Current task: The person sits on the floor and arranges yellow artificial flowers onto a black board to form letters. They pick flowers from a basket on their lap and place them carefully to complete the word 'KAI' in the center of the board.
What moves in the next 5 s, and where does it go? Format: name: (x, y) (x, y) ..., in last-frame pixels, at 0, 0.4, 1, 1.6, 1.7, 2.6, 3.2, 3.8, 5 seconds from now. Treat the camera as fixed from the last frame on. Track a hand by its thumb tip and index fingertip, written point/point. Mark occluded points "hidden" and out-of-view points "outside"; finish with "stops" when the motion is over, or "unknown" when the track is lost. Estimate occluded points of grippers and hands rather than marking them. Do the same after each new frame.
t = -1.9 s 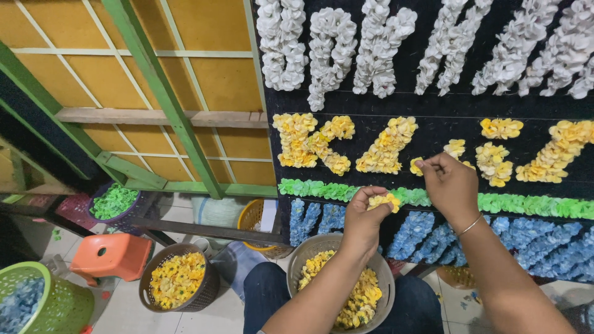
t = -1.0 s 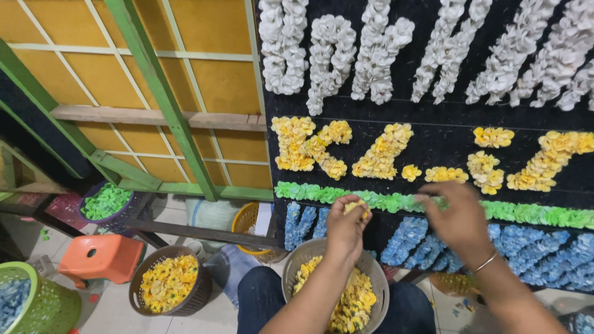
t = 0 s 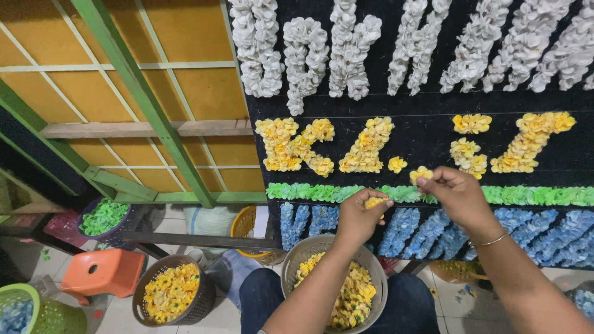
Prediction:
bunch of yellow artificial flowers: (375, 202) (390, 194) (387, 188) (394, 195) (395, 194) (389, 196) (379, 191) (374, 187) hidden
left hand: (391, 203)/(387, 196) (389, 197)/(398, 162) (393, 188)/(388, 165) (403, 197)/(405, 161) (409, 196)/(403, 160) (395, 196)/(392, 181) (390, 190)/(382, 177) (383, 187)/(370, 175) (403, 173)/(392, 154)
right hand: (419, 180)/(421, 183) (418, 167)/(418, 163) (405, 165)/(407, 164) (414, 162)/(416, 165) (409, 161)/(413, 167) (414, 160)/(415, 163) (401, 182)/(398, 180) (401, 177)/(398, 168) (414, 136)/(415, 138)

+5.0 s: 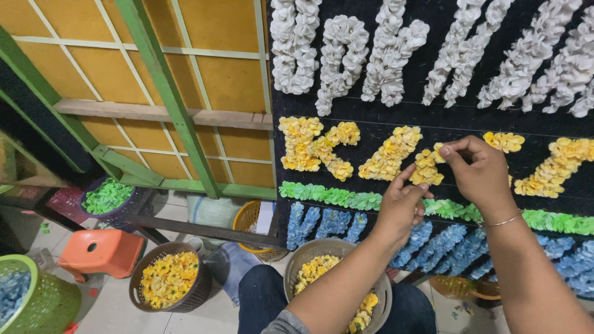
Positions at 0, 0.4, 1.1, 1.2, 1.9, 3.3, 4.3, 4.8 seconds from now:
bunch of yellow artificial flowers: (495, 167) (495, 167) (499, 170) (499, 171) (418, 211) (386, 211) (387, 218) (412, 193)
left hand: (426, 185)/(414, 164) (419, 196)/(409, 156) (419, 205)/(424, 189) (418, 220)/(424, 208) (415, 215)/(409, 204) (402, 211)/(396, 208) (389, 223)/(395, 200) (407, 223)/(389, 181)
right hand: (442, 148)/(442, 151) (427, 173)/(427, 169) (446, 149)/(453, 156) (470, 157)/(480, 158) (420, 224)/(411, 200) (447, 140)/(450, 143) (425, 135)/(432, 139) (416, 193)/(413, 196)

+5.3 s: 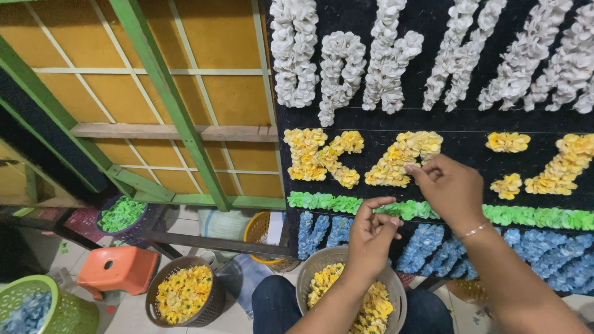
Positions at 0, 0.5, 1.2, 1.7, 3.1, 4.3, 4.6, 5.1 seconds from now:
bunch of yellow artificial flowers: (508, 142) (502, 138) (410, 215) (396, 210) (410, 191) hidden hidden hidden
left hand: (396, 219)/(393, 202) (411, 225)/(416, 218) (406, 220)/(403, 211) (401, 217)/(390, 197) (415, 200)/(406, 166) (361, 286)/(365, 283) (359, 284)/(364, 282) (399, 226)/(399, 223)
right hand: (408, 170)/(423, 178) (497, 138)/(500, 139) (416, 223)/(416, 197) (422, 172)/(424, 169) (422, 165)/(431, 167) (462, 185)/(456, 187) (444, 182)/(443, 186) (435, 224)/(418, 205)

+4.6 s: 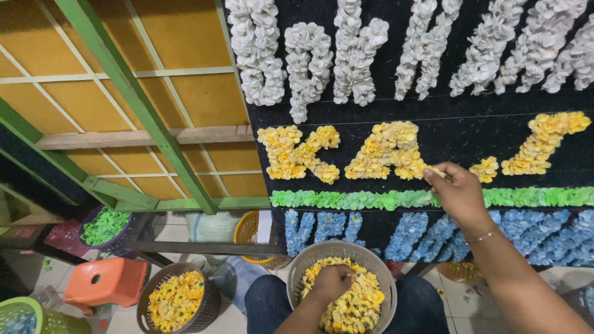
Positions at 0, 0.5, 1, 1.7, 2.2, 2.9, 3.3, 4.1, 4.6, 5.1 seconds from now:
gray-brown basket of yellow flowers: (342, 289) (342, 289) (342, 289) (342, 289) (342, 289) (343, 289) (371, 287) (423, 282) (432, 285) (431, 290)
bunch of yellow artificial flowers: hidden (484, 169) (484, 169) (484, 169) (484, 169) (484, 169) (484, 169) (501, 164) (495, 183) (490, 201)
left hand: (350, 277)/(355, 274) (383, 219)/(383, 215) (392, 252)/(396, 243) (397, 238)/(410, 241) (388, 253)/(394, 247) (367, 293)/(370, 297) (437, 231)/(437, 228) (510, 166)/(510, 164) (537, 157)/(512, 152) (502, 206)/(488, 203)
right hand: (425, 171)/(424, 175) (418, 214)/(400, 196) (424, 173)/(422, 174) (398, 239)/(389, 224) (451, 170)/(450, 172) (374, 299)/(377, 289) unknown

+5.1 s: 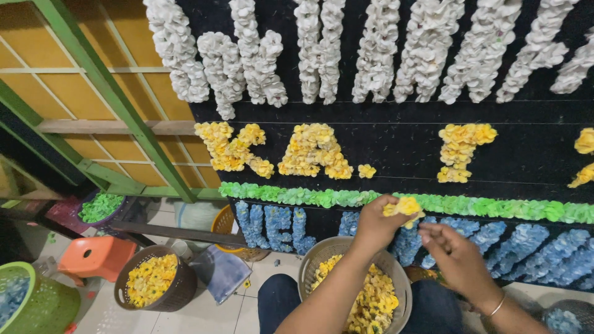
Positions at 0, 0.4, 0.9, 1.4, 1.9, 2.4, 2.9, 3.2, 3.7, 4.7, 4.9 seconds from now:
bunch of yellow artificial flowers: (405, 209) (353, 211) (355, 202) (354, 197) (364, 198) (356, 197) (367, 208) (372, 204) (348, 194) (362, 200) (364, 193)
left hand: (414, 215)/(403, 211) (360, 213)/(358, 204) (359, 202)/(360, 184) (360, 201)/(357, 179) (360, 206)/(370, 173) (361, 200)/(361, 186) (373, 209)/(373, 171) (372, 211)/(379, 180) (360, 202)/(350, 180) (368, 201)/(362, 171) (369, 196)/(369, 159)
right hand: (423, 238)/(418, 227) (389, 185)/(386, 179) (386, 174)/(387, 169) (374, 175)/(378, 172) (390, 177)/(390, 176) (382, 176)/(387, 179) (387, 173)/(388, 174) (381, 166)/(382, 165) (371, 170)/(379, 168) (368, 189)/(367, 190) (382, 153)/(383, 157)

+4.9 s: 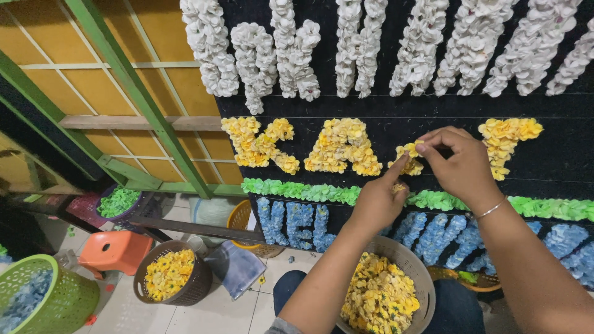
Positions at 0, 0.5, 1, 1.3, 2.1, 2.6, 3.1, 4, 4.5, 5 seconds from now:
bunch of yellow artificial flowers: (398, 188) (389, 174) (403, 175) (389, 170) (391, 171) (391, 168) (390, 164) hidden hidden hidden
bunch of yellow artificial flowers: (498, 153) (498, 153) (498, 153) (498, 153) (498, 153) (498, 153) (498, 153) (491, 154) (484, 176) (397, 207)
left hand: (404, 191)/(404, 154) (398, 177)/(389, 161) (408, 182)/(405, 152) (392, 174)/(397, 149) (392, 173)/(396, 152) (406, 174)/(405, 144) (394, 172)/(387, 135) (382, 175)/(387, 175) (439, 204)/(434, 186) (398, 194)/(392, 190)
right hand: (419, 147)/(420, 151) (405, 172)/(405, 167) (405, 142)/(414, 142) (401, 144)/(409, 142) (410, 138)/(414, 141) (422, 134)/(423, 136) (404, 163)/(404, 159) (499, 137)/(511, 142) (480, 174)/(487, 174) (419, 181)/(415, 183)

